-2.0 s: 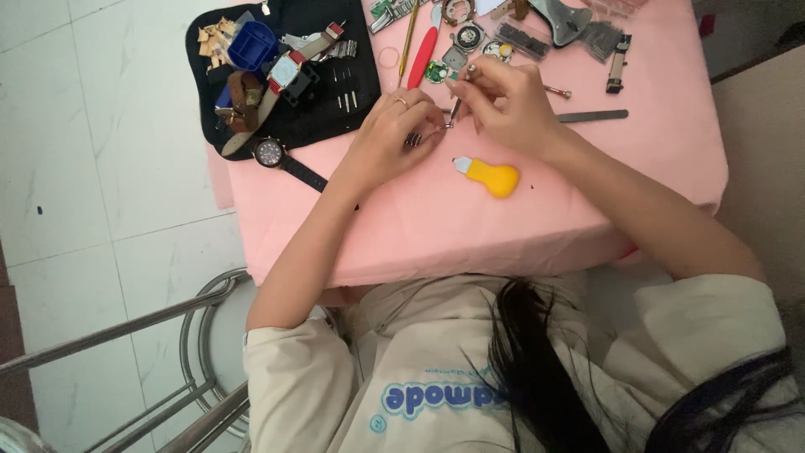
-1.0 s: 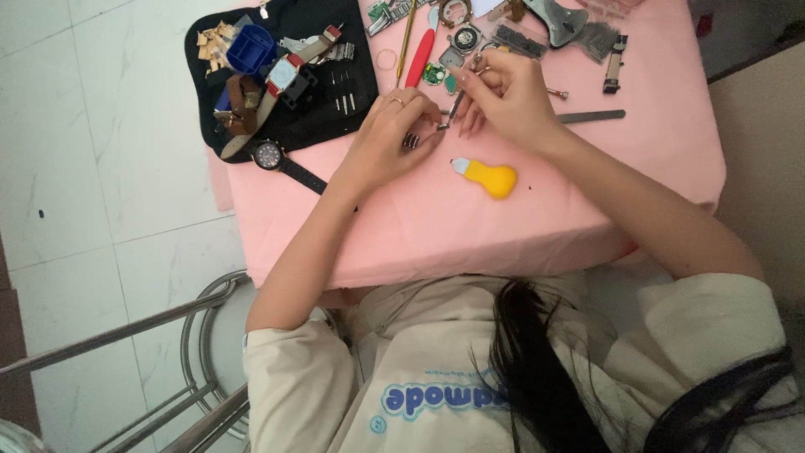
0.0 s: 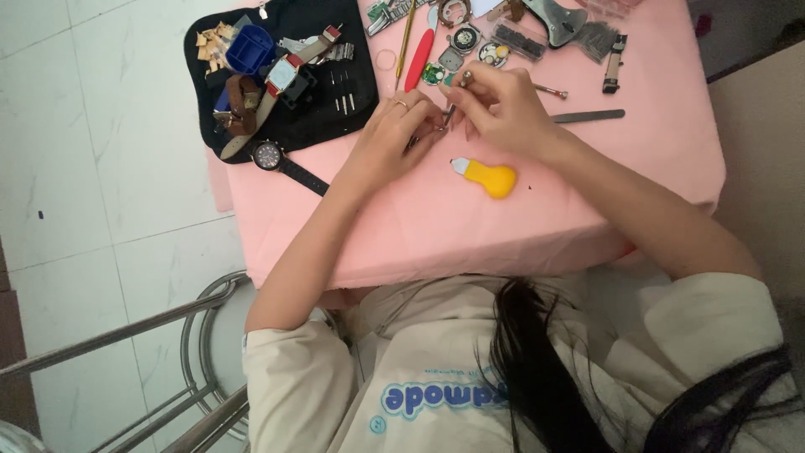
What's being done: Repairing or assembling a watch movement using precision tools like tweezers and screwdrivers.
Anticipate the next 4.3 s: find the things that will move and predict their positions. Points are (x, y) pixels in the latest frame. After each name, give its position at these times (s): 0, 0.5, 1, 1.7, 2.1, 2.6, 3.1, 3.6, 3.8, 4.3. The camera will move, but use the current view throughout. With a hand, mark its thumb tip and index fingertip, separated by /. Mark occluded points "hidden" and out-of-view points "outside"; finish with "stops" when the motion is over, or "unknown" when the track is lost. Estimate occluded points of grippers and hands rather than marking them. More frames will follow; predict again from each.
small silver precision screwdriver: (457, 98) (456, 107) (456, 111) (455, 116) (456, 118) (460, 124) (460, 123) (464, 127) (470, 123) (467, 134)
left hand: (438, 132)/(437, 119) (439, 133)/(438, 119) (423, 139)/(430, 116) (428, 132)/(441, 115) (429, 146)/(430, 125) stops
right hand: (450, 98)/(455, 98) (454, 111)/(452, 108) (452, 115)/(452, 111) (453, 115)/(450, 113) (453, 118)/(449, 116) (452, 127)/(450, 120) (453, 129)/(451, 121) (457, 132)/(456, 124) (459, 129)/(456, 120) (458, 141)/(453, 135)

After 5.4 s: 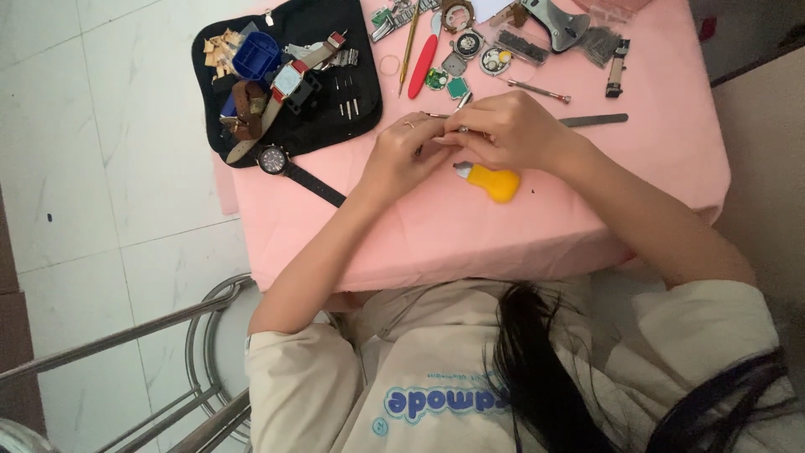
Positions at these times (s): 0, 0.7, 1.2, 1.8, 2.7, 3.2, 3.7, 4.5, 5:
small silver precision screwdriver: (462, 131) (463, 128) (464, 131) (464, 139) (460, 132) (456, 130) (455, 131) (450, 147) (451, 121)
left hand: (453, 150)/(453, 128) (433, 147)/(438, 127) (437, 146)/(437, 142) (434, 147)/(437, 142) (429, 148)/(436, 130) (432, 152)/(455, 115) (428, 148)/(440, 126) (416, 158)/(435, 146) (418, 158)/(438, 143)
right hand: (454, 135)/(452, 130) (453, 133)/(453, 127) (455, 134)/(454, 128) (452, 144)/(448, 132) (451, 138)/(449, 130) (450, 133)/(447, 129) (449, 133)/(449, 130) (442, 149)/(442, 140) (450, 130)/(442, 112)

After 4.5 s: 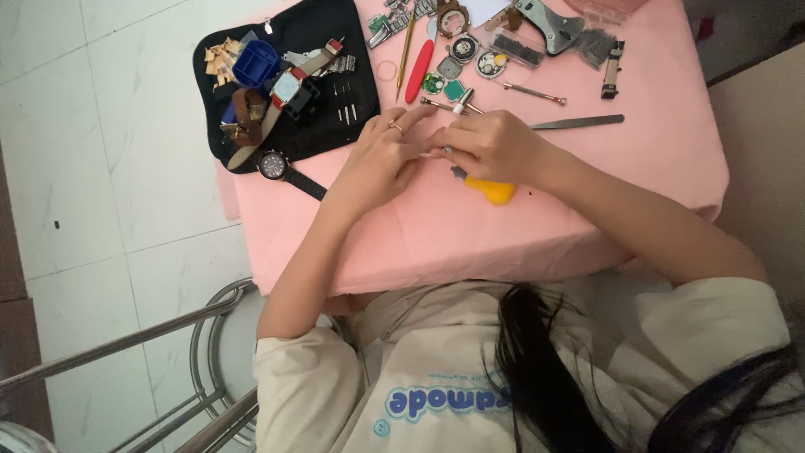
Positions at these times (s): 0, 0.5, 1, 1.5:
small silver precision screwdriver: (447, 151) (447, 126) (444, 149) (441, 172)
right hand: (439, 152)/(438, 144) (447, 134)/(438, 117) (430, 170)/(428, 155) (433, 189)/(441, 160)

